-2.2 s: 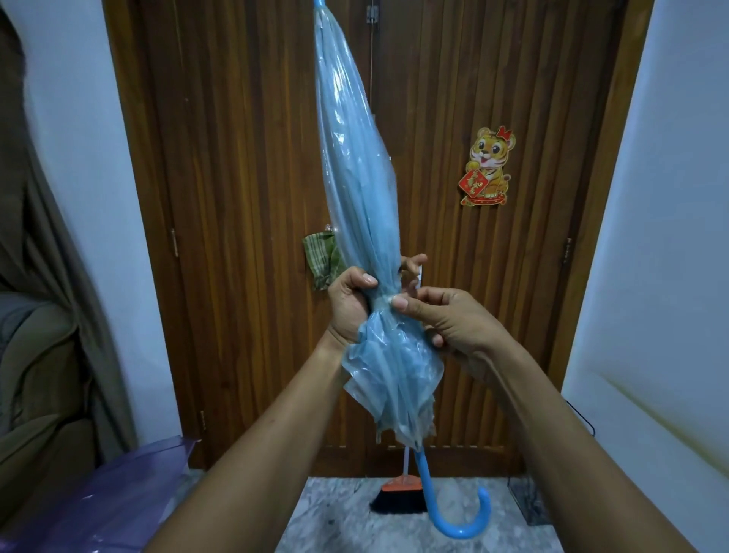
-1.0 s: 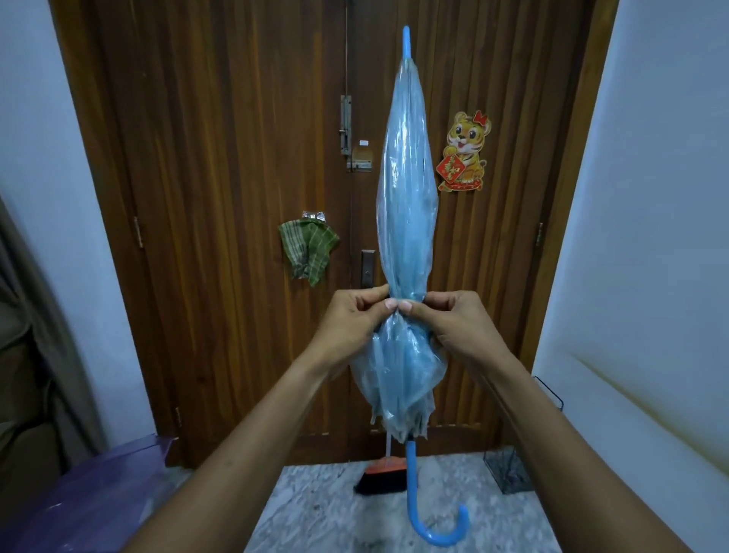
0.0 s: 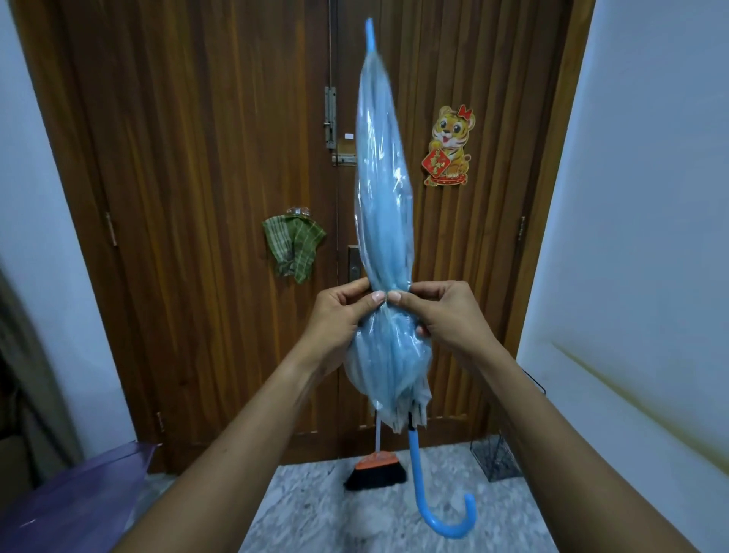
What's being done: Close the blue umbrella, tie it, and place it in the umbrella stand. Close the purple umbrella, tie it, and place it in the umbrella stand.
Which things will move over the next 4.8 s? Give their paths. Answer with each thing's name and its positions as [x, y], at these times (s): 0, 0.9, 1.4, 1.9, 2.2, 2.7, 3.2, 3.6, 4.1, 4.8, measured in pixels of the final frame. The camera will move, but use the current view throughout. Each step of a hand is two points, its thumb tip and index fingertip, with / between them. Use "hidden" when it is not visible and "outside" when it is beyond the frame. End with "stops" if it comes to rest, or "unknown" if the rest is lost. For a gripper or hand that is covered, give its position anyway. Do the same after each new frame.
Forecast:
light blue translucent umbrella: [388, 257] [483, 337] [517, 305] [515, 299] [517, 298] [519, 310] [508, 368] [509, 366] [511, 333] hidden
left hand: [385, 296]/[390, 280] [462, 317]/[483, 337] [517, 285]/[517, 288] [515, 286]/[513, 286] [519, 286]/[519, 286] [520, 300]/[518, 303] [510, 366]/[505, 369] [508, 359]/[507, 363] [470, 343]/[472, 343] [256, 443]/[256, 443]
right hand: [393, 292]/[392, 290] [484, 327]/[485, 324] [519, 292]/[521, 294] [519, 293]/[522, 293] [524, 296]/[525, 298] [522, 309]/[524, 310] [508, 370]/[511, 379] [514, 371]/[525, 380] [487, 335]/[485, 336] [267, 404]/[266, 405]

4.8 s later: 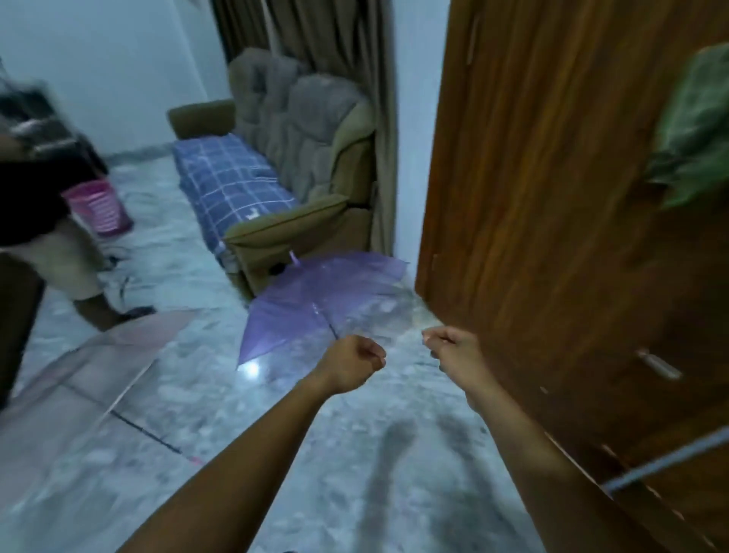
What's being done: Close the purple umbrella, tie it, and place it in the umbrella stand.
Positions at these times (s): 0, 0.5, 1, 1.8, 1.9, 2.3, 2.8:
purple translucent umbrella: [317, 299] [317, 299] [317, 299] [306, 216] [310, 182] [336, 1] outside
left hand: [381, 363]/[385, 363] [312, 333]/[316, 339] [332, 331]/[327, 329] [329, 248]/[331, 251] [331, 218]/[334, 220] [350, 88]/[360, 90] outside
right hand: [422, 338]/[419, 339] [340, 322]/[338, 330] [345, 341]/[344, 338] [352, 285]/[350, 292] [352, 258]/[351, 268] [351, 157]/[343, 156] outside

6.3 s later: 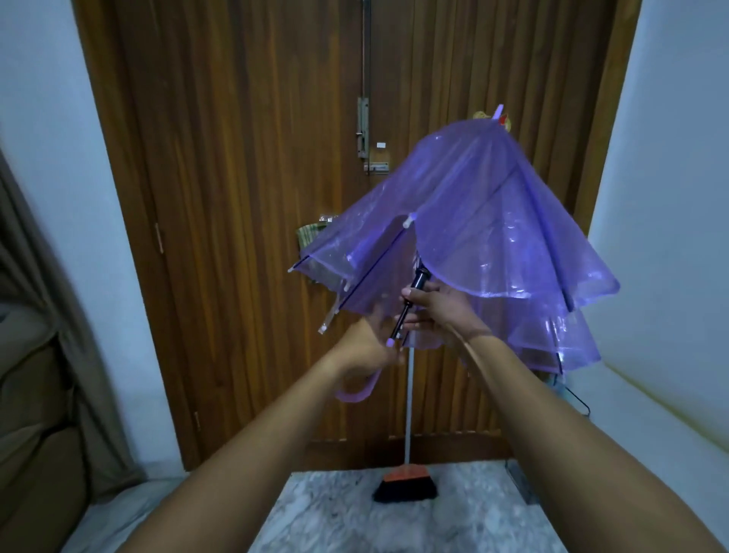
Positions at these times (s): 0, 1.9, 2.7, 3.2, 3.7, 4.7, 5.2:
purple translucent umbrella: [456, 234] [419, 235] [460, 177] [353, 174] [335, 179] [277, 161] [288, 167]
left hand: [403, 356]/[398, 323] [372, 299]/[379, 316] [387, 291]/[390, 296] [370, 221]/[365, 221] [362, 221]/[373, 224] [313, 205]/[319, 197] [310, 239]/[306, 228]
right hand: [401, 296]/[404, 297] [391, 290]/[387, 297] [420, 232]/[426, 227] [349, 315]/[357, 277] [367, 238]/[359, 222] [356, 325]/[350, 309] [399, 269]/[385, 277]

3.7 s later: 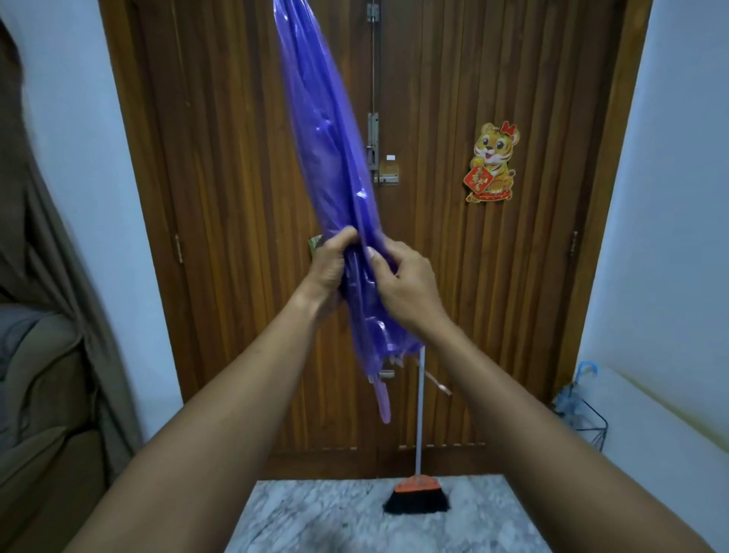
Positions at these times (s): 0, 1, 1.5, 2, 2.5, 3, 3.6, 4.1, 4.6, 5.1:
purple translucent umbrella: [342, 194] [288, 178] [298, 183] [262, 187] [287, 175] [309, 191] [279, 181] [242, 182] [255, 182] [286, 196]
left hand: [367, 233]/[378, 236] [321, 218]/[326, 210] [318, 250]/[315, 240] [300, 249]/[307, 241] [319, 244]/[325, 238] [332, 280]/[334, 259] [320, 256]/[316, 241] [317, 211]/[303, 213] [336, 201]/[325, 203] [351, 199]/[355, 207]
right hand: [371, 249]/[364, 234] [362, 331]/[356, 316] [402, 278]/[389, 285] [406, 256]/[400, 259] [335, 281]/[341, 286] [363, 275]/[362, 266] [369, 256]/[367, 275] [349, 285]/[339, 279] [347, 295]/[348, 285] [365, 282]/[376, 276]

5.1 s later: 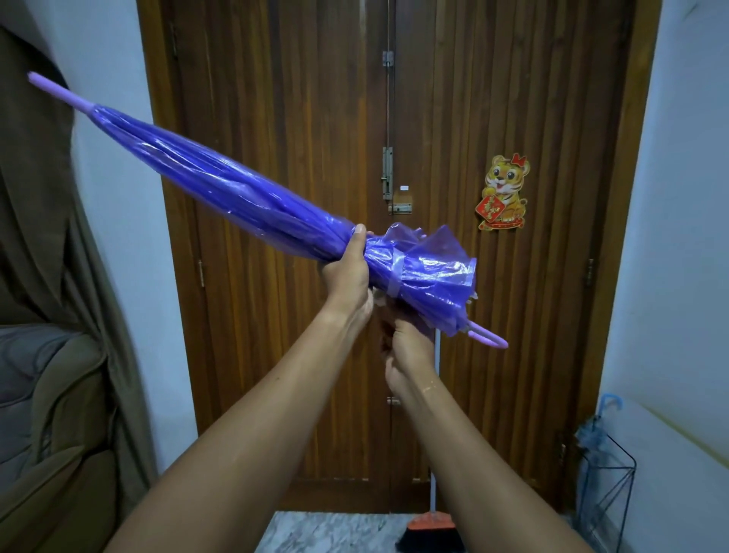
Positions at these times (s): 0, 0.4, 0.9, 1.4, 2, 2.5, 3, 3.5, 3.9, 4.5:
purple translucent umbrella: [308, 230] [326, 256] [359, 302] [374, 343] [360, 347] [356, 344] [369, 339] [370, 349] [342, 341] [346, 343]
left hand: [367, 233]/[371, 240] [363, 228]/[361, 249] [379, 270]/[387, 323] [398, 337]/[383, 305] [365, 338]/[367, 321] [353, 307]/[378, 312] [361, 295]/[357, 296] [382, 326]/[383, 303] [348, 325]/[351, 322] [354, 325]/[366, 312]
right hand: [380, 310]/[390, 305] [395, 291]/[408, 278] [408, 283]/[413, 281] [405, 293]/[410, 302] [386, 300]/[390, 313] [373, 293]/[378, 296] [382, 289]/[384, 288] [380, 302]/[379, 301] [383, 284]/[381, 294] [368, 304]/[368, 308]

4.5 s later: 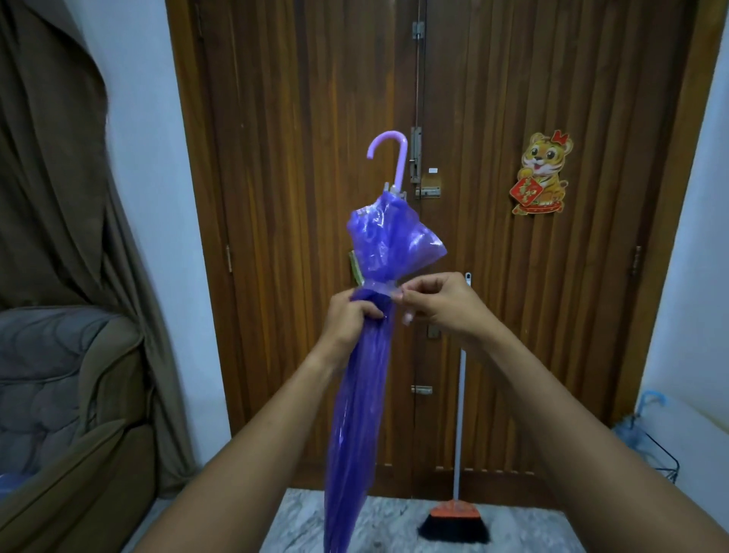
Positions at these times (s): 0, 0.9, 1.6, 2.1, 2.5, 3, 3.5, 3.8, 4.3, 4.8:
purple translucent umbrella: [370, 336] [389, 326] [393, 334] [377, 343] [375, 339] [384, 341] [378, 347] stops
left hand: [377, 317]/[390, 303] [378, 294]/[386, 298] [369, 278]/[390, 284] [369, 282]/[391, 286] [365, 280]/[388, 283] [386, 267]/[371, 271] [383, 295]/[398, 309] [379, 299]/[375, 284] [379, 290]/[380, 281] [378, 290]/[387, 291]
right hand: [393, 295]/[393, 299] [405, 286]/[402, 285] [392, 290]/[397, 283] [376, 316]/[393, 304] [387, 292]/[413, 286] [383, 300]/[400, 301] [374, 307]/[393, 318] [382, 312]/[403, 324] [392, 299]/[424, 308] [383, 308]/[417, 310]

